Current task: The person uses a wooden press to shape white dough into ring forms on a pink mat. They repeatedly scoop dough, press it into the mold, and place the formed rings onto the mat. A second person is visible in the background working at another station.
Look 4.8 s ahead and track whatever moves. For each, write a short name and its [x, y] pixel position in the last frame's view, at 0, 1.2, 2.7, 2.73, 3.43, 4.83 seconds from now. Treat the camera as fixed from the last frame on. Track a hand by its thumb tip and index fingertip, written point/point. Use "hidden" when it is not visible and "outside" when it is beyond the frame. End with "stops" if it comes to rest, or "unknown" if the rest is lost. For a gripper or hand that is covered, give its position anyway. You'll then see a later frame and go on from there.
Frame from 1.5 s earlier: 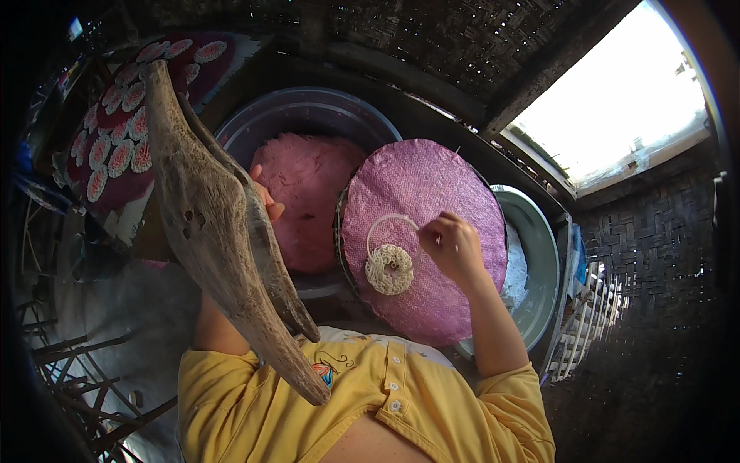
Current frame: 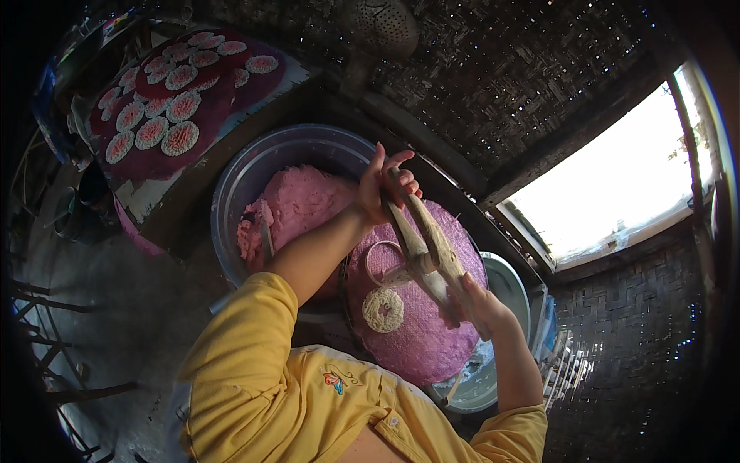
white ring mold: [386, 264] [386, 264] [400, 236] [400, 236] [407, 230] [407, 230]
wooden press plunger with white piston: [437, 245] [413, 235] [215, 227] [215, 227] [404, 331] [269, 319]
wooden press barrel with handles: [419, 262] [395, 241] [248, 251] [248, 251] [429, 285] [166, 263]
wooden-handled dough spatula: [458, 382] [458, 382] [458, 382] [458, 382] [458, 382] [475, 391]
left hand: [376, 145]/[413, 148] [342, 110]/[390, 122] [238, 219]/[259, 222] [238, 220]/[260, 223] [409, 332]/[418, 305] [182, 279]/[200, 252]
right hand: [467, 273]/[441, 297] [427, 272]/[422, 279] [423, 242]/[426, 246] [423, 241]/[426, 245] [402, 341]/[425, 287] [478, 384]/[476, 383]

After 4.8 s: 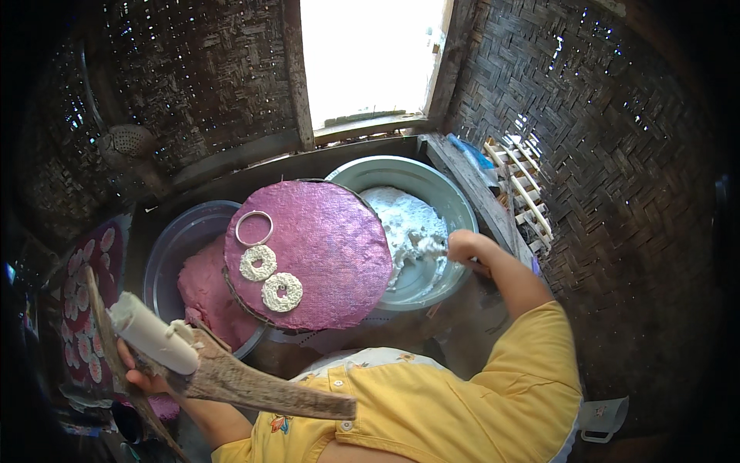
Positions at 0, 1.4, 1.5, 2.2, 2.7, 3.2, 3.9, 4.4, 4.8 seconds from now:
wooden press plunger with white piston: [197, 366] [189, 399] [187, 401] [364, 285] [367, 282] [361, 285] [368, 292] [371, 288] [366, 281]
wooden press barrel with handles: [121, 376] [129, 406] [128, 410] [328, 246] [379, 230] [349, 218] [378, 233] [341, 220] [344, 219]
wooden-handled dough spatula: [472, 262] [464, 254] [464, 256] [476, 197] [480, 172] [487, 179] [468, 196] [453, 177] [458, 185]
left hand: [132, 378]/[132, 359] [133, 409]/[127, 384] [132, 415]/[130, 396] [343, 262]/[334, 232] [393, 248]/[384, 217] [364, 226]/[355, 207] [384, 247]/[375, 221] [334, 212]/[346, 198] [352, 235]/[347, 211]
right hand: [458, 257]/[458, 257] [462, 259]/[463, 258] [460, 266]/[462, 263] [500, 215]/[480, 210] [442, 214]/[449, 198] [486, 204]/[502, 185] [426, 234]/[426, 224] [458, 190]/[469, 177] [467, 207]/[478, 184]

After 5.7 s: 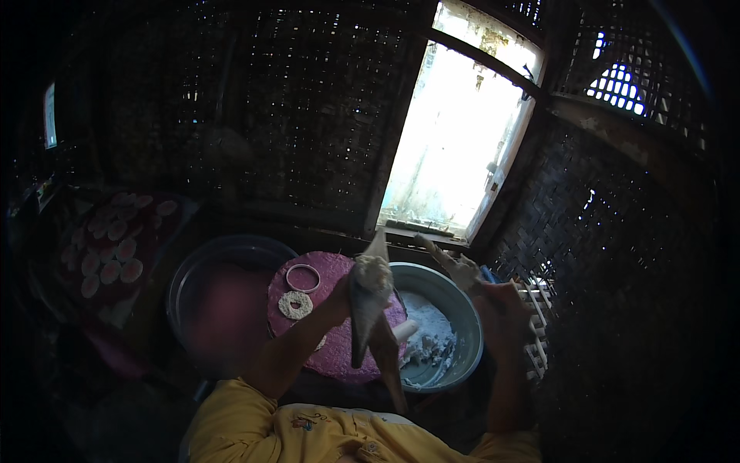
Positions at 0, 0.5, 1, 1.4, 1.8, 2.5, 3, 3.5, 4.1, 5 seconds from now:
wooden press plunger with white piston: [386, 343] [396, 346] [396, 356] [372, 333] [352, 331] [391, 306] [328, 287] [299, 216] [312, 227] [316, 227]
wooden press barrel with handles: [370, 284] [383, 292] [394, 292] [335, 266] [298, 248] [311, 304] [312, 319] [306, 278] [317, 284] [317, 277]
wooden-handled dough spatula: [472, 278] [452, 309] [443, 300] [470, 329] hidden hidden hidden [406, 359] stops
left hand: [387, 299]/[388, 276] [385, 288]/[395, 283] [389, 298]/[391, 290] [359, 290]/[360, 271] [306, 274]/[313, 269] [324, 335]/[332, 305] [330, 334]/[333, 309] [307, 294]/[326, 273] [309, 301]/[337, 277] [318, 294]/[338, 275]
right hand: [466, 299]/[472, 294] [453, 321]/[462, 317] [439, 318]/[447, 312] [472, 345]/[478, 339] [437, 347]/[413, 331] [371, 337]/[396, 265] [335, 357]/[329, 315] [380, 287]/[375, 263] [327, 314]/[334, 299] [409, 296]/[411, 292]

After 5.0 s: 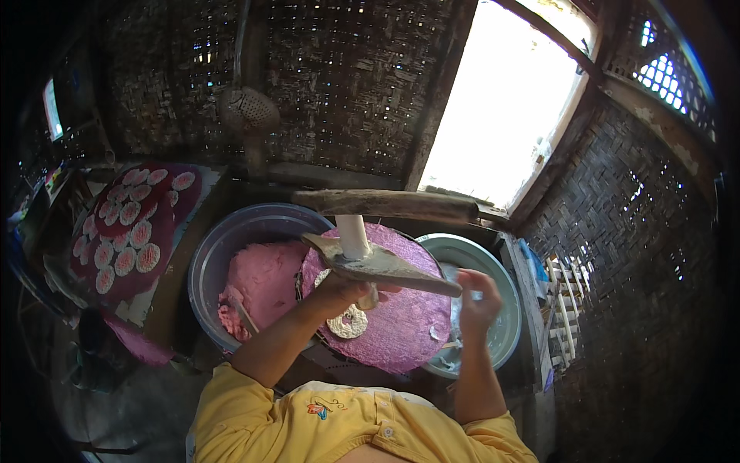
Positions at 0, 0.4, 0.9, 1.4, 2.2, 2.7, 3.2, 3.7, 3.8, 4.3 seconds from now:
white ring mold: [339, 253] [339, 253] [339, 253] [339, 253] [339, 253] [339, 253] [341, 255] [343, 257] [342, 254] [391, 328]
wooden press plunger with white piston: [364, 205] [409, 208] [397, 214] [382, 216] [376, 216] [354, 214] [328, 193] [205, 275] [198, 286] [196, 317]
wooden press barrel with handles: [365, 264] [364, 225] [344, 248] [360, 239] [360, 234] [336, 229] [308, 207] [242, 292] [232, 289] [235, 315]
left hand: [368, 286]/[387, 259] [376, 250]/[377, 223] [307, 178]/[348, 107] [309, 174]/[329, 165] [307, 174]/[321, 169] [283, 159]/[311, 152] [327, 210]/[326, 192] [230, 267]/[245, 270] [229, 283]/[241, 286] [245, 317]/[245, 319]
right hand: [461, 281]/[462, 277] [491, 283]/[465, 260] [451, 257]/[379, 285] [414, 228]/[392, 261] [403, 233]/[399, 252] [376, 239]/[370, 250] [365, 237]/[365, 239] [361, 251]/[365, 252] [364, 247]/[368, 248] [415, 320]/[418, 319]

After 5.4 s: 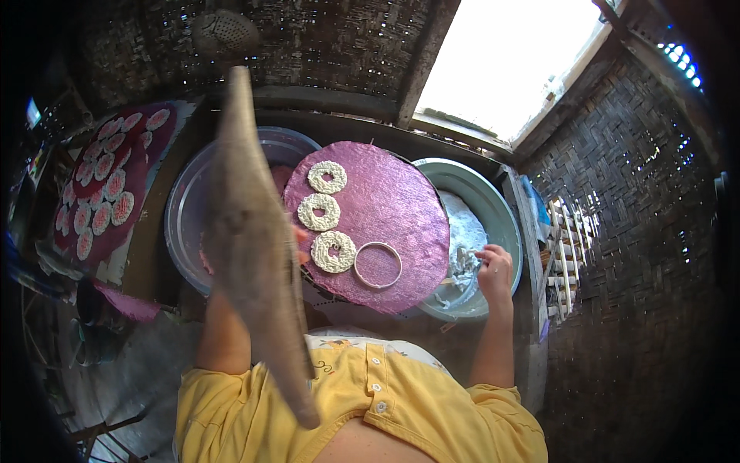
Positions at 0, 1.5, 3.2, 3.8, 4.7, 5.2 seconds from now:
white ring mold: [378, 265] [378, 265] [378, 271] [368, 223] stops
wooden press plunger with white piston: [249, 237] [397, 213] [253, 237] [238, 239] [386, 193] [394, 194]
wooden press barrel with handles: [289, 272] [378, 232] [295, 265] [282, 258] [366, 213] [386, 214]
left hand: [283, 264]/[291, 239] [302, 144]/[336, 133] [259, 233]/[285, 204] [234, 229]/[260, 201] [314, 129]/[353, 118] [305, 136]/[341, 129]
right hand: [479, 254]/[479, 245] [442, 231]/[429, 261] [402, 257]/[407, 259] [391, 210]/[394, 211] [425, 217]/[391, 246] [435, 206]/[427, 235]

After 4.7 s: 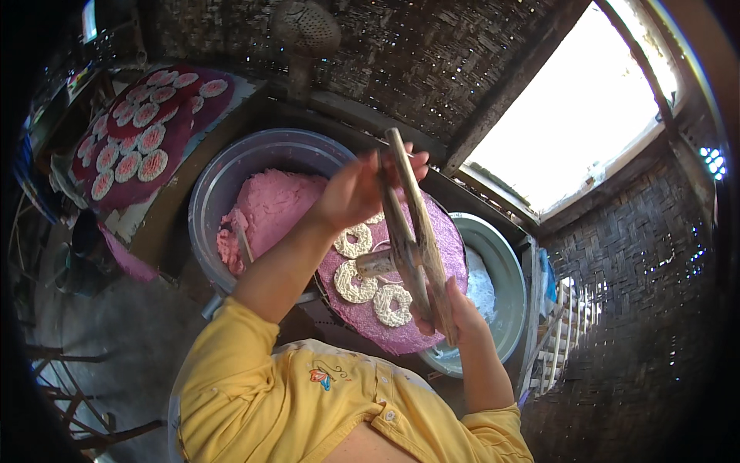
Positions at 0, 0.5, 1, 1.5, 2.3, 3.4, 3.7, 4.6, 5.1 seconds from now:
wooden press plunger with white piston: [427, 243] [428, 242] [418, 229] [431, 224] [458, 233] [519, 368] [555, 338] [222, 238] [199, 218]
wooden press barrel with handles: [402, 257] [415, 258] [402, 238] [411, 226] [438, 238] [402, 304] [404, 298] [125, 238] [124, 206]
wooden-handled dough spatula: hidden hidden hidden hidden hidden hidden [467, 371] [471, 340] [479, 321]
left hand: [380, 162]/[416, 162] [359, 159]/[397, 164] [349, 137]/[388, 145] [406, 189]/[398, 213] [391, 273]/[381, 236] [394, 310]/[399, 291] [434, 303]/[467, 248] [121, 249]/[134, 233] [104, 237]/[124, 214]
right hand: [455, 275]/[413, 292] [461, 263]/[445, 287] [442, 253]/[433, 279] [454, 259]/[438, 273] [476, 274]/[451, 282] [524, 343]/[561, 293] [602, 379]/[608, 373] [470, 347]/[469, 353] [484, 327]/[482, 318]

